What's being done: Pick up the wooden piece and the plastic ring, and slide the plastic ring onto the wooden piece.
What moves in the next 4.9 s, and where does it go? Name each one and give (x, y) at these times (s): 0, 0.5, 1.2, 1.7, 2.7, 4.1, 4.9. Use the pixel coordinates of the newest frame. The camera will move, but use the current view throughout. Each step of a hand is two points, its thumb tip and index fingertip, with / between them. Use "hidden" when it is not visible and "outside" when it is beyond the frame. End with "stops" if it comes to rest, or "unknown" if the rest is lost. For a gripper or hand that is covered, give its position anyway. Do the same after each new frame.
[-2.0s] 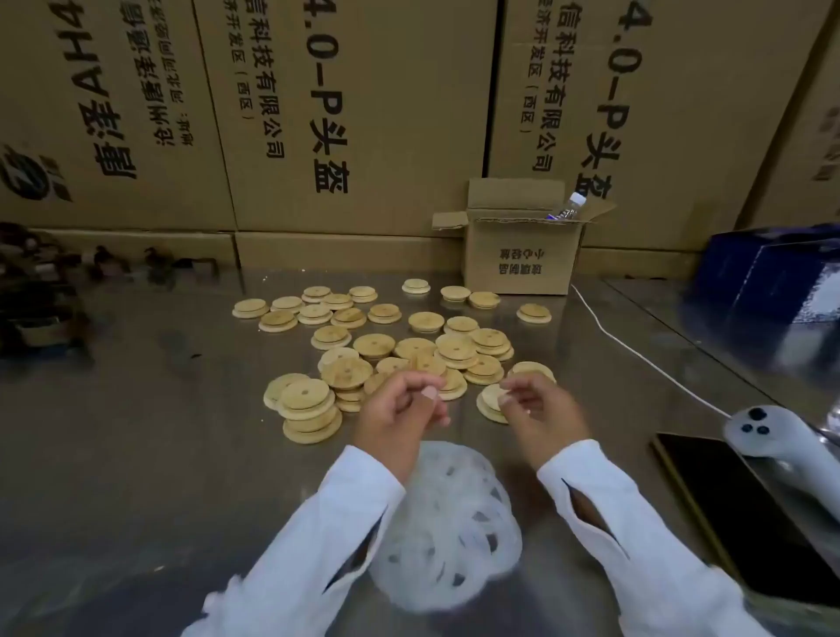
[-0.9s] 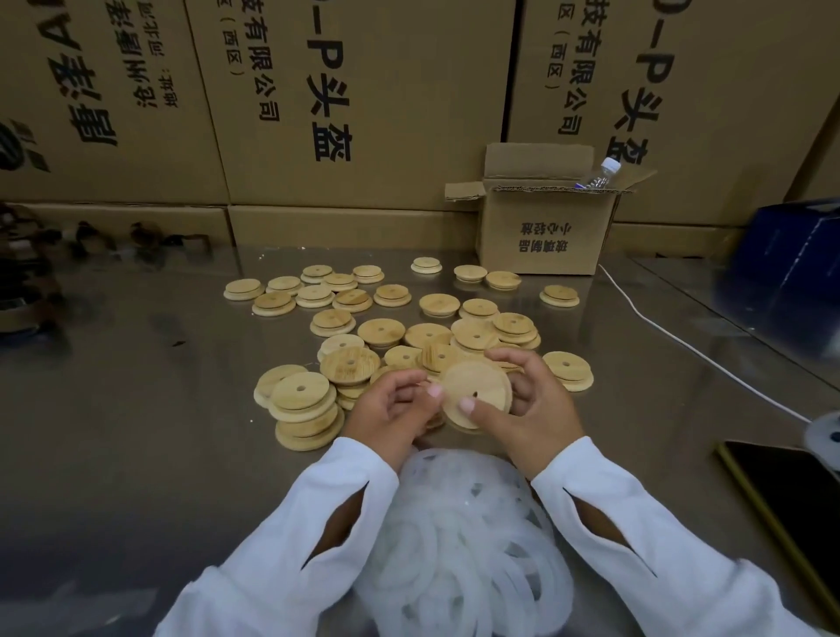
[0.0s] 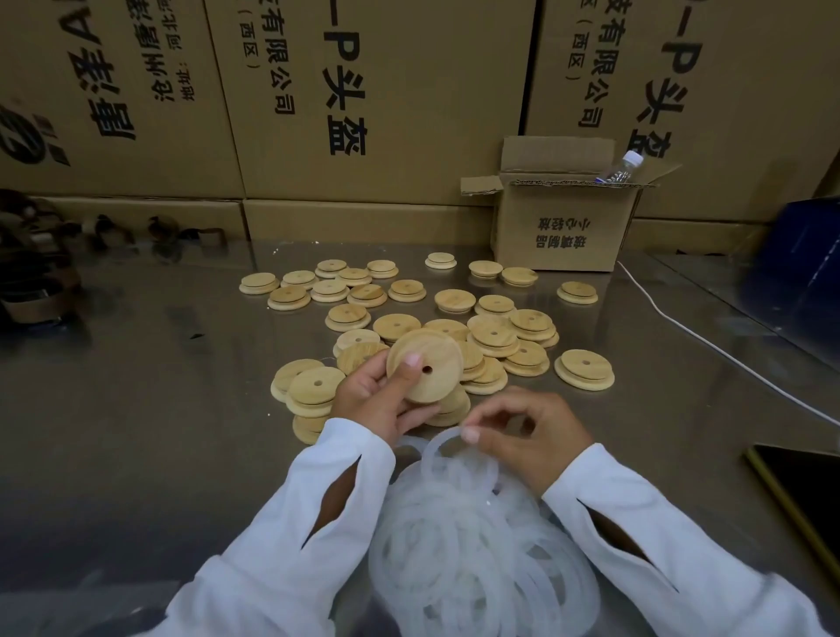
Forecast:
round wooden lid: (425, 368) (475, 406) (483, 408) (481, 406) (469, 386) (469, 400) (466, 396)
translucent plastic ring: (453, 456) (489, 392) (483, 400) (481, 400) (474, 382) (469, 400) (467, 398)
left hand: (418, 355)/(424, 346) (453, 376)/(477, 374) (471, 399)/(487, 384) (465, 389)/(484, 377) (448, 366)/(468, 356) (478, 387)/(471, 375) (473, 392)/(460, 379)
right hand: (457, 434)/(461, 431) (508, 367)/(509, 364) (506, 371)/(502, 376) (504, 370)/(503, 379) (506, 360)/(507, 373) (499, 375)/(499, 388) (495, 379)/(499, 392)

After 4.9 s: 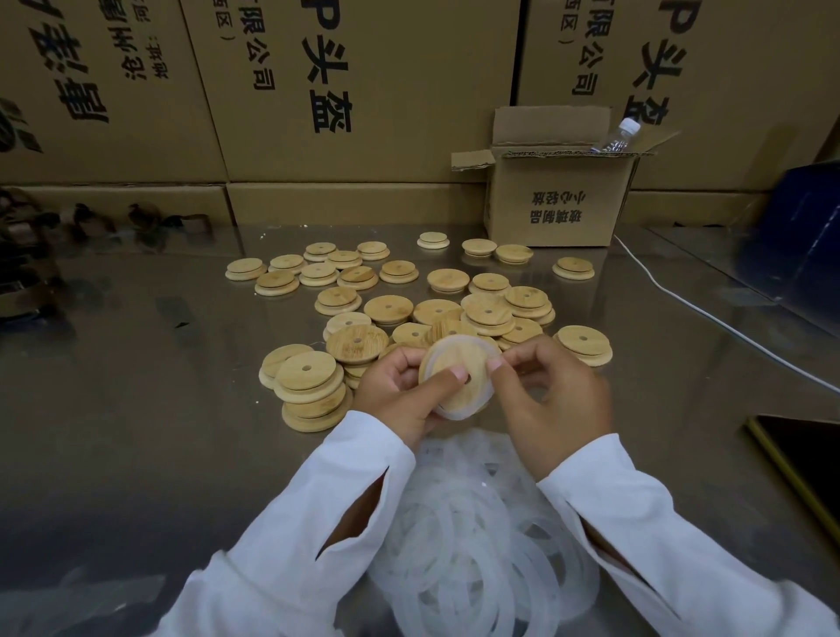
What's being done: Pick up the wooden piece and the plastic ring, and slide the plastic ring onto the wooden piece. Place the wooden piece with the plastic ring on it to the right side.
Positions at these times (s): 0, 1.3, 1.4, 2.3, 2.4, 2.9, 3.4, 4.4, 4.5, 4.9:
left hand: (466, 371)/(453, 358) (453, 356)/(457, 350) (467, 363)/(460, 345) (457, 362)/(463, 347) (457, 364)/(460, 352) (463, 376)/(471, 360) (458, 375)/(465, 354) (467, 370)/(462, 346) (459, 367)/(462, 346) (446, 364)/(454, 346)
right hand: (489, 357)/(493, 370) (482, 357)/(486, 361) (491, 350)/(493, 356) (484, 353)/(484, 359) (479, 362)/(479, 365) (488, 359)/(489, 373) (494, 351)/(495, 359) (487, 351)/(489, 359) (490, 351)/(489, 353) (460, 382)/(461, 372)

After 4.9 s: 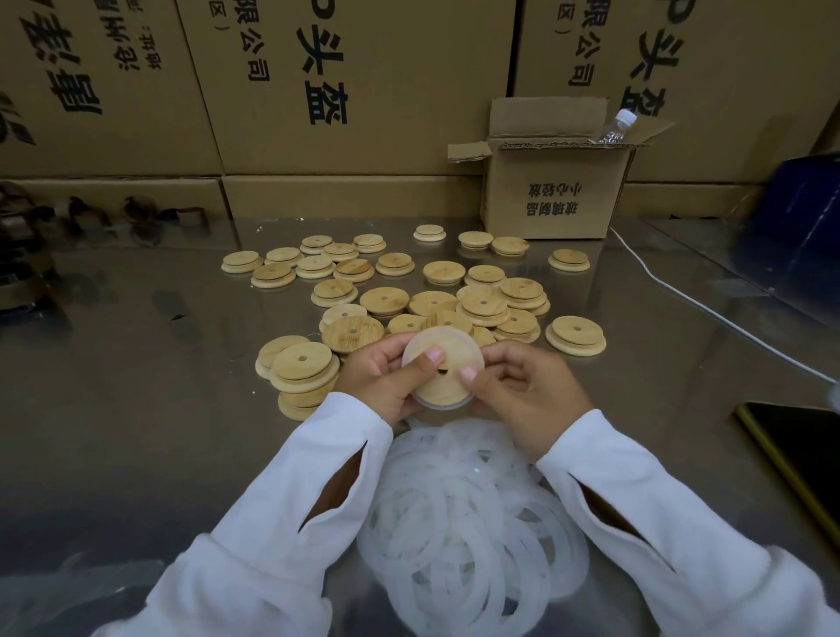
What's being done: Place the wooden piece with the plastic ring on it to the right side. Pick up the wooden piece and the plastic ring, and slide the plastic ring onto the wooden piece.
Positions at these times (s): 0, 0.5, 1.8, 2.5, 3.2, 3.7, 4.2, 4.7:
round wooden lid: (442, 368) (659, 343) (602, 291) stops
translucent plastic ring: (442, 368) (659, 342) (602, 289) stops
round wooden lid: (576, 335) (576, 335) (579, 319) (491, 338) (440, 333) (450, 341) (463, 348) (456, 350)
translucent plastic ring: hidden hidden hidden hidden (468, 439) (494, 358) (471, 360) (468, 361)
left hand: (440, 353)/(448, 335) (440, 348)/(442, 332) (426, 353)/(440, 343) (447, 344)/(461, 345) (410, 320)/(429, 333) (437, 337)/(445, 331) (464, 359)/(476, 339) (455, 362)/(472, 341)
right hand: (454, 370)/(454, 361) (672, 334)/(706, 336) (564, 304)/(572, 329) (454, 366)/(478, 310) (478, 430)/(479, 419) (522, 343)/(519, 344) (489, 332)/(490, 332) (492, 335)/(489, 338)

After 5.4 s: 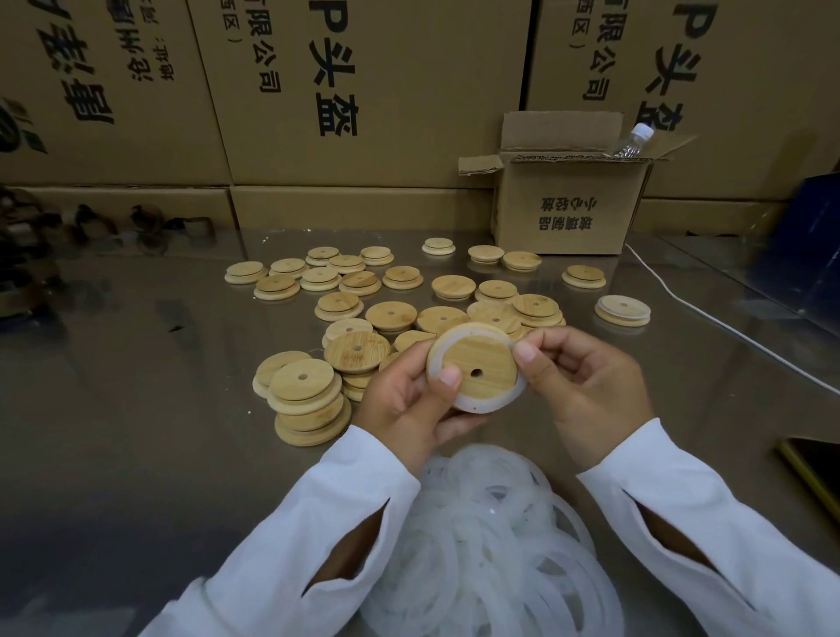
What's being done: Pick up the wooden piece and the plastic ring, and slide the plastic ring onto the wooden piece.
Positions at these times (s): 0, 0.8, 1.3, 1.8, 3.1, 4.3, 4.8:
round wooden lid: (475, 370) (473, 397) (466, 381) (463, 375) (472, 394) (462, 402) (464, 396)
translucent plastic ring: (478, 368) (472, 391) (467, 381) (463, 371) (472, 394) (462, 401) (468, 396)
left hand: (467, 365)/(477, 342) (464, 383)/(473, 374) (453, 371)/(462, 356) (445, 362)/(457, 346) (472, 381)/(467, 366) (473, 381)/(473, 365) (467, 382)/(472, 361)
right hand: (508, 349)/(508, 348) (495, 378)/(504, 379) (504, 371)/(506, 382) (494, 380)/(501, 383) (503, 376)/(506, 377) (494, 387)/(495, 394) (506, 378)/(507, 386)

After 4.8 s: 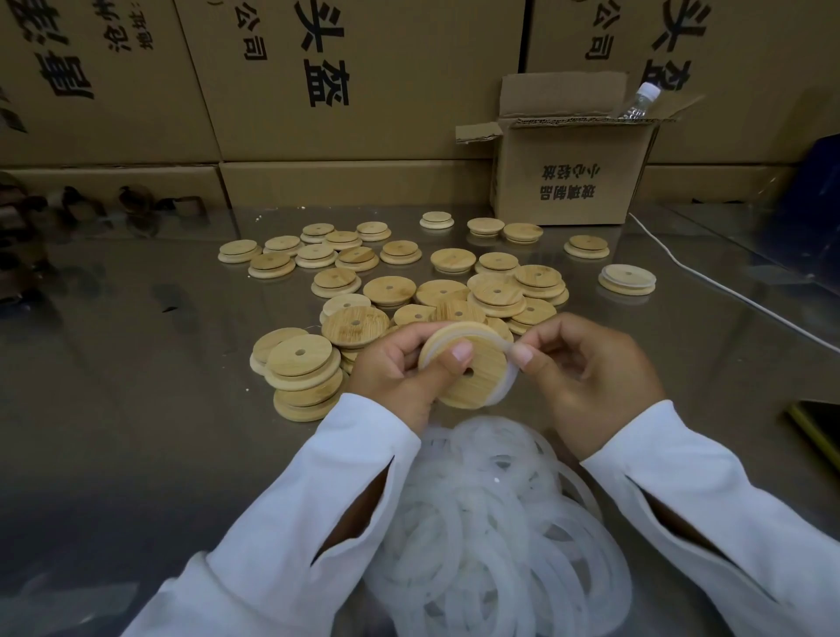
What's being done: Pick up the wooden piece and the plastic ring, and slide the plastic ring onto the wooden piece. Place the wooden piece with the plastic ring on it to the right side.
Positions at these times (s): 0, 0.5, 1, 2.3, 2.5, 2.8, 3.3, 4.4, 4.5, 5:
round wooden lid: (466, 366) (457, 365) (453, 359) (458, 362) (457, 364) (457, 365) (461, 365) (474, 363) (512, 321) (644, 267)
translucent plastic ring: (470, 366) (460, 365) (453, 359) (464, 361) (464, 362) (463, 364) (467, 364) (474, 366) (512, 323) (644, 269)
left hand: (469, 351)/(474, 330) (463, 348)/(468, 337) (475, 346)/(456, 329) (454, 344)/(460, 323) (453, 345)/(460, 324) (453, 344)/(459, 328) (454, 348)/(462, 327) (466, 342)/(462, 321) (456, 328)/(438, 302) (431, 330)/(438, 315)
right hand: (509, 347)/(510, 355) (492, 358)/(494, 351) (487, 365)/(484, 338) (498, 367)/(530, 361) (498, 372)/(531, 367) (494, 378)/(533, 374) (497, 372)/(538, 373) (498, 353)/(494, 357) (537, 313)/(535, 322) (655, 259)/(662, 273)

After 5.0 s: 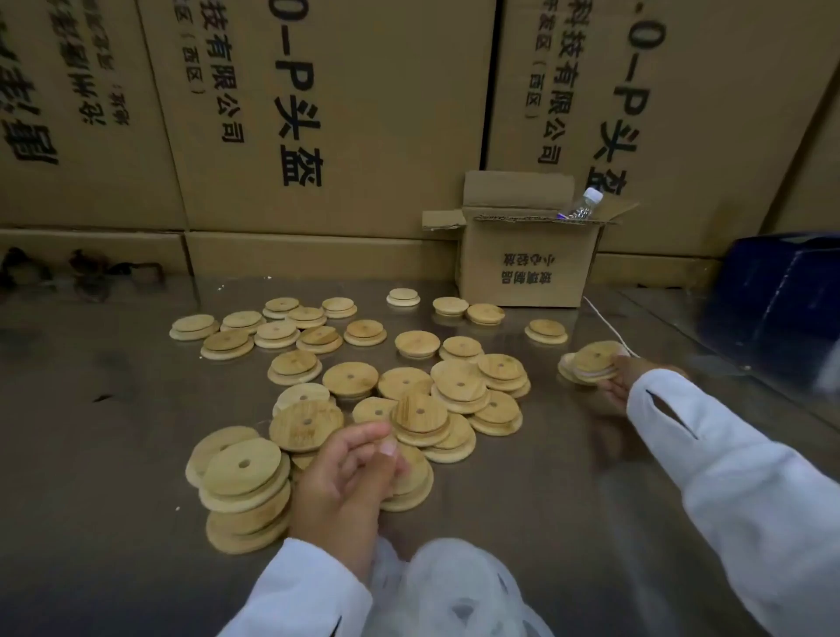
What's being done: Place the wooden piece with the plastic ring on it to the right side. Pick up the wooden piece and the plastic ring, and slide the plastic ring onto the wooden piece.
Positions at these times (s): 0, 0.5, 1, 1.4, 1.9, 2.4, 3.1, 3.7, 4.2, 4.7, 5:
round wooden lid: (600, 360) (572, 355) (578, 361) stops
translucent plastic ring: (600, 361) (572, 356) (578, 362) stops
round wooden lid: (420, 415) (420, 415) (416, 416) (422, 449) (389, 472) (383, 470) (419, 501) (448, 528) (438, 518) (431, 505) (423, 486)
translucent plastic ring: hidden hidden hidden hidden hidden (441, 579) (444, 502) (448, 501) (439, 494) (435, 485) (423, 468)
left hand: (389, 441)/(397, 427) (384, 441)/(397, 430) (380, 438)/(394, 431) (400, 425)/(398, 423) (419, 450)/(404, 441) (385, 438)/(388, 431) (414, 464)/(434, 442) (441, 491)/(469, 457) (431, 484)/(452, 455) (422, 474)/(440, 448) (408, 456)/(427, 434)
right hand: (609, 353)/(617, 364) (569, 350)/(568, 343) (397, 428)/(402, 386) (392, 473)/(410, 390) (440, 524)/(443, 483) (439, 546)/(449, 552) (461, 467)/(465, 475) (464, 460)/(469, 462) (468, 458)/(465, 465) (467, 459)/(466, 467) (452, 474)/(460, 479)

